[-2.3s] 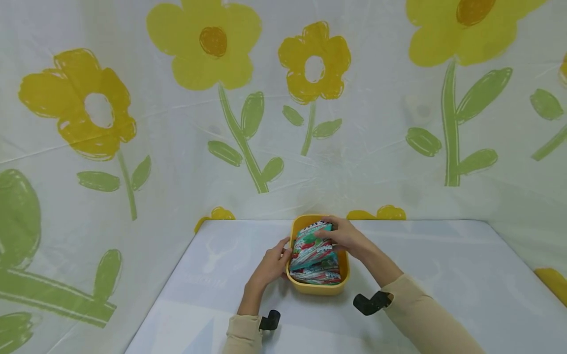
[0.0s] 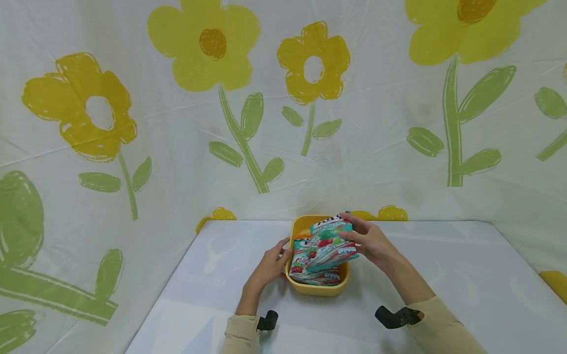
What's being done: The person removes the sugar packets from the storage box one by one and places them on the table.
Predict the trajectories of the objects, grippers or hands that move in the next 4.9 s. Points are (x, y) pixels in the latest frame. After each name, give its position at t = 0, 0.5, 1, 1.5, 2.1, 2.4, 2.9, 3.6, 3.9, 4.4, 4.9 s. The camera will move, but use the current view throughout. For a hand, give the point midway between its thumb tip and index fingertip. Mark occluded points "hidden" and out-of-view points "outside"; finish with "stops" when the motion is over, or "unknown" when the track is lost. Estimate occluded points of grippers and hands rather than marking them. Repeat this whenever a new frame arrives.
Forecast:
teal Fox's candy packet: (331, 244) (340, 241) (350, 241) (360, 240) (373, 239) (375, 240) (371, 242) (369, 244) stops
right hand: (339, 224) (349, 221) (359, 222) (370, 221) (384, 219) (386, 220) (381, 223) (378, 224) (377, 224) (375, 227) (371, 235)

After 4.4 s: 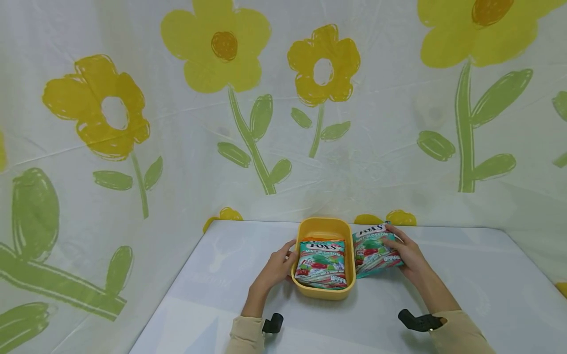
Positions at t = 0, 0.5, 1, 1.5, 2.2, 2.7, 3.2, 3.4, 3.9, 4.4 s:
right hand: (383, 231) (379, 239) (381, 243) (384, 246) (384, 251) (374, 256) (366, 255) (360, 253) (341, 252) (326, 256)

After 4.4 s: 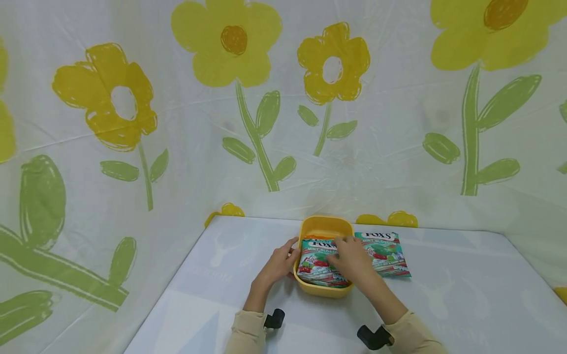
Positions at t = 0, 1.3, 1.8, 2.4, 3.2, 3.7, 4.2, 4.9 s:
right hand: (329, 254) (325, 257) (328, 248) (325, 242) (326, 240) (326, 239) (329, 239) (332, 237)

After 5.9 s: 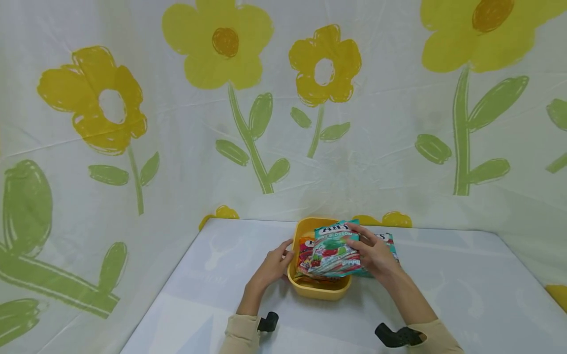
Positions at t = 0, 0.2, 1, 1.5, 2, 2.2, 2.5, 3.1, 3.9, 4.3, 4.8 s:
teal Fox's candy packet: (336, 251) (342, 251) (363, 252) (376, 253) (391, 255) (396, 256) (401, 255) (408, 254) (423, 253) stops
right hand: (346, 232) (352, 232) (375, 235) (391, 237) (407, 240) (411, 241) (417, 241) (428, 240) (443, 240) stops

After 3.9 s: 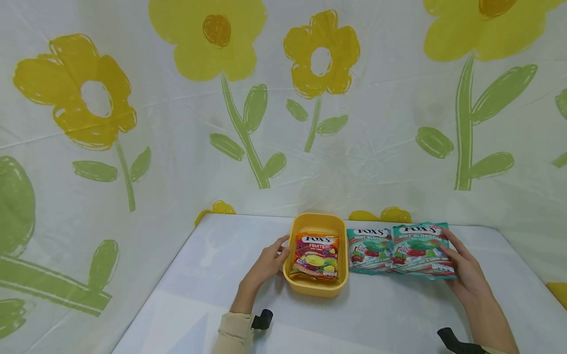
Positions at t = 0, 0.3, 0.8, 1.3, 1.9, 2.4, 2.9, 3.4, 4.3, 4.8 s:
right hand: (443, 237) (443, 239) (440, 238) (437, 238) (426, 246) (427, 252) (427, 255) (425, 256) (393, 254) (369, 245)

